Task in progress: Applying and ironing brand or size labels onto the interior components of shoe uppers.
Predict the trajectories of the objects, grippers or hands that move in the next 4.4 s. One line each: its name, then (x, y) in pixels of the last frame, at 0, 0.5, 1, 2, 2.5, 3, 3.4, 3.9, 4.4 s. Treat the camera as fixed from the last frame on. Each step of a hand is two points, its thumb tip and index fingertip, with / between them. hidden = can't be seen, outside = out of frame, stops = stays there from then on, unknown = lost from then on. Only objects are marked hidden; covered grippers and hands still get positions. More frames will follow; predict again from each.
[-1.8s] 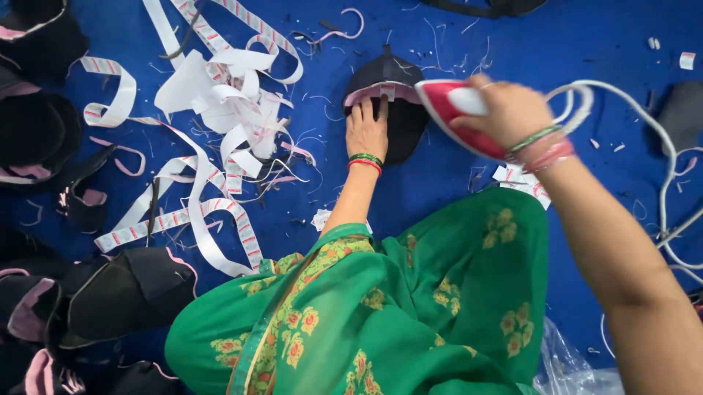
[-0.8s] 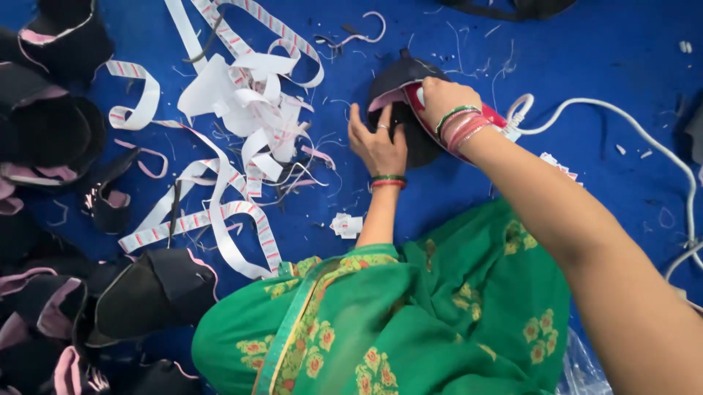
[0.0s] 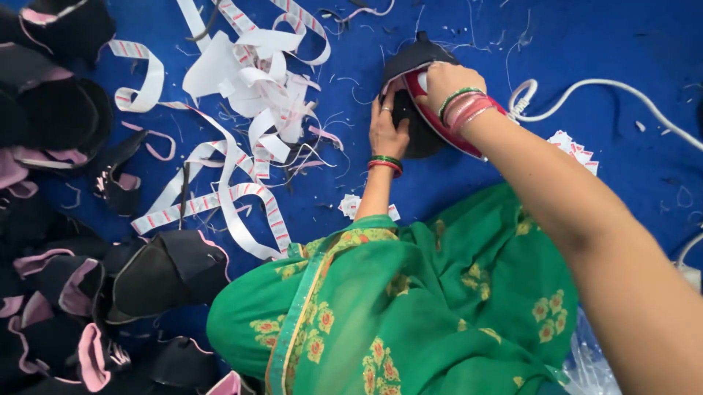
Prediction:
red and white iron: (448, 108) (456, 111) (456, 103) (587, 62) (603, 82) (653, 83) stops
black shoe upper with pink lining: (168, 274) (168, 274) (168, 274) (168, 274) (147, 274) (12, 216) (425, 95) (439, 103) (437, 103)
right hand: (419, 101)/(438, 84) (428, 102)/(448, 83) (428, 101)/(447, 83) (573, 73)/(613, 53) (609, 86)/(616, 73) (587, 120)/(604, 111) (468, 142)/(467, 141) (446, 155)/(438, 136) (457, 151)/(454, 135)

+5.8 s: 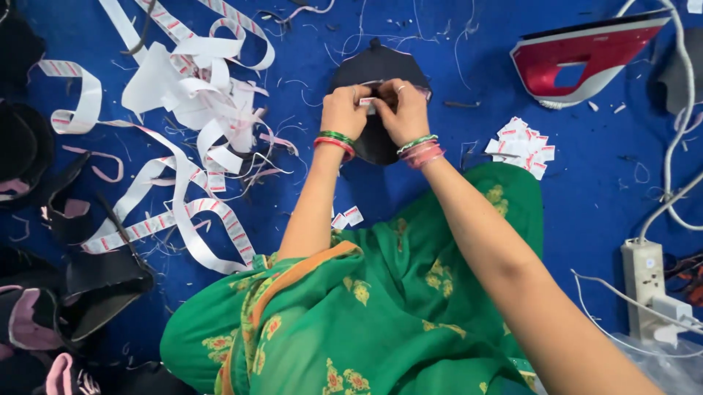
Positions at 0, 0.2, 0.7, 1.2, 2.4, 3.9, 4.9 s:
red and white iron: (580, 61) (580, 61) (580, 61) (580, 61) (580, 61) (436, 82) (427, 93)
black shoe upper with pink lining: (380, 97) (384, 92) (382, 94) (385, 84) (385, 79) stops
small white size label: (367, 103) (376, 82) (379, 81) (380, 75) hidden hidden hidden
left hand: (367, 101)/(370, 88) (368, 79)/(371, 64) (373, 77)/(373, 68) (367, 79)/(378, 64) (370, 86)/(373, 65) (372, 87)/(379, 61) (375, 102)/(355, 57)
right hand: (374, 103)/(380, 92) (386, 117)/(383, 91) (388, 123)/(388, 88) (393, 111)/(385, 75) (392, 105)/(382, 65) (402, 81)/(412, 46) (408, 76)/(420, 47)

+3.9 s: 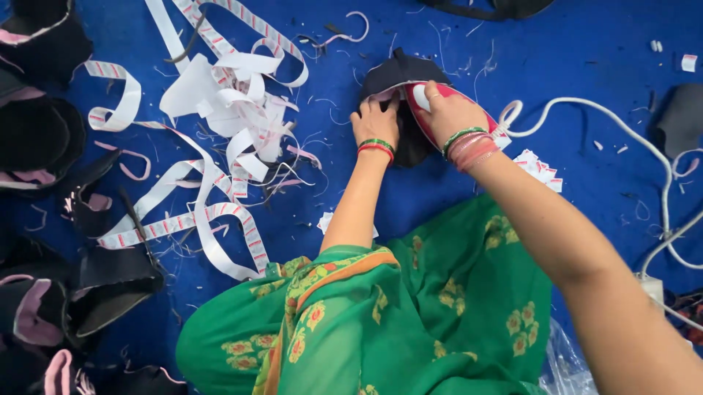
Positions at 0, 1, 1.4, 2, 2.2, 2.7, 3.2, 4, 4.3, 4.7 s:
red and white iron: (450, 115) (443, 124) (436, 120) (433, 122) (447, 121) (462, 117) (442, 115) (426, 140) (495, 108) (583, 47)
black shoe upper with pink lining: (404, 104) (407, 108) (404, 110) (407, 108) (407, 107) (407, 104) (405, 98) (405, 88) (392, 110) (410, 124)
left hand: (387, 115)/(395, 92) (390, 129)/(375, 87) (391, 132)/(376, 88) (390, 132)/(383, 91) (390, 130)/(382, 91) (385, 132)/(398, 92) (382, 126)/(380, 78) (393, 94)/(397, 73) (369, 123)/(379, 96) (379, 113)/(395, 87)
right hand: (420, 112)/(430, 82) (426, 108)/(438, 83) (419, 111)/(426, 85) (416, 109)/(425, 87) (421, 113)/(426, 88) (432, 116)/(440, 90) (420, 111)/(426, 85) (429, 103)/(443, 78) (499, 90)/(524, 74) (544, 78)/(569, 63)

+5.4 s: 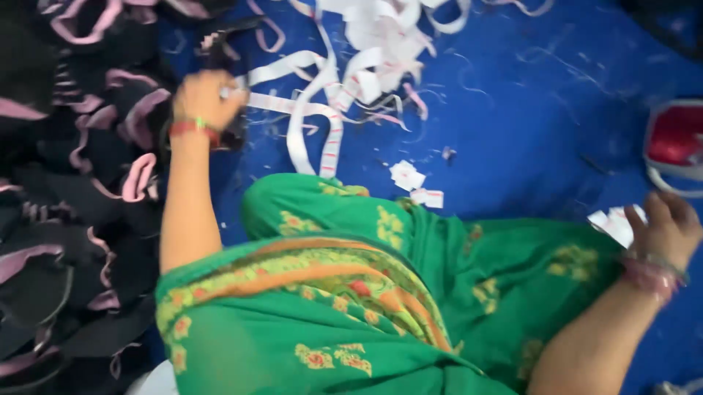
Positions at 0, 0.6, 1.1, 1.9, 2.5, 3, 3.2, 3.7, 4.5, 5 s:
black shoe upper with pink lining: (214, 123) (225, 124) (367, 75) (537, 139) (524, 134) (531, 127) (539, 131) (534, 135) (528, 134) (524, 133)
black shoe upper with pink stripes: (218, 49) (218, 49) (298, 13) stops
small white size label: hidden hidden hidden hidden hidden (515, 147) (547, 109) (538, 119) (530, 127) (532, 125)
left hand: (255, 103)/(233, 85) (209, 124)/(203, 91) (343, 67)/(354, 51) (551, 108)/(540, 85) (445, 191)/(443, 183) (512, 134)/(519, 136) (547, 97)/(557, 97) (539, 109)/(544, 107) (512, 135)/(529, 122) (512, 135)/(527, 121)
right hand: (652, 199)/(665, 193) (586, 180)/(589, 176) (537, 186)/(539, 175) (520, 188)/(575, 156) (505, 171)/(545, 129) (499, 176)/(536, 142) (502, 177)/(535, 143) (500, 181)/(545, 131) (506, 182)/(541, 123) (522, 175)/(551, 140)

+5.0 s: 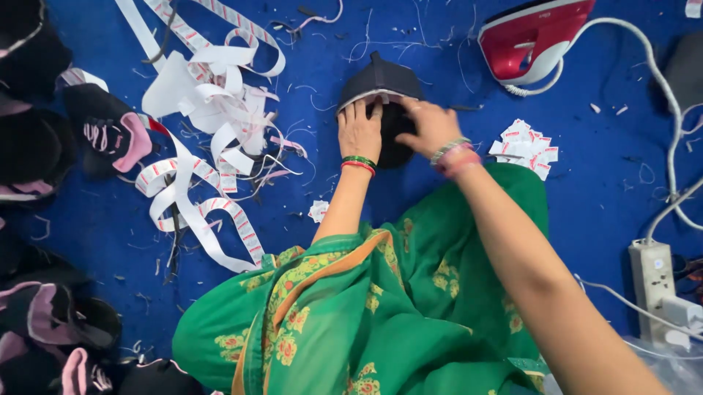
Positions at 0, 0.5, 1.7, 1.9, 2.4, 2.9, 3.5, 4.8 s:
red and white iron: (532, 44) (521, 47) (406, 111) (415, 108) (405, 108) (427, 105) (414, 108) (534, 101)
black shoe upper with pink lining: (381, 110) (383, 115) (385, 100) (388, 95) (386, 96) (386, 98) (387, 100) hidden
left hand: (373, 117)/(378, 96) (374, 115)/(379, 99) (375, 114)/(376, 88) (372, 112)/(371, 90) (369, 120)/(354, 89) stops
right hand: (406, 143)/(408, 100) (518, 59)/(538, 46) (394, 99)/(417, 77) (397, 97)/(416, 74) (391, 99)/(405, 73) (400, 120)/(413, 94) (393, 112)/(410, 88) (515, 96)/(537, 61)

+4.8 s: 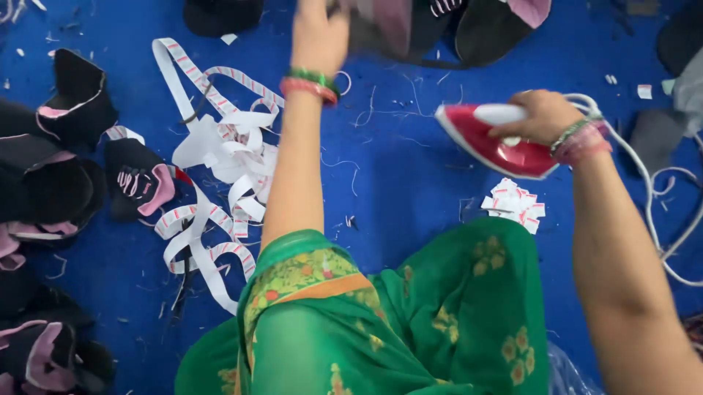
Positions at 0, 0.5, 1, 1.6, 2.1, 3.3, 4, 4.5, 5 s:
red and white iron: (503, 137) (526, 113) (519, 127) stops
black shoe upper with pink lining: hidden hidden hidden (115, 228) (391, 170) (393, 171) (394, 173) (382, 176) (383, 176)
small white size label: hidden hidden hidden hidden hidden (555, 205) (433, 209) (377, 162) (381, 163)
right hand: (493, 135)/(510, 108) (516, 131)/(527, 109) (517, 153)/(537, 142) (425, 191)/(421, 182) (409, 194)/(422, 172) (552, 211)/(559, 198) (449, 207)/(453, 199) (388, 204)/(387, 167) (390, 204)/(387, 168)

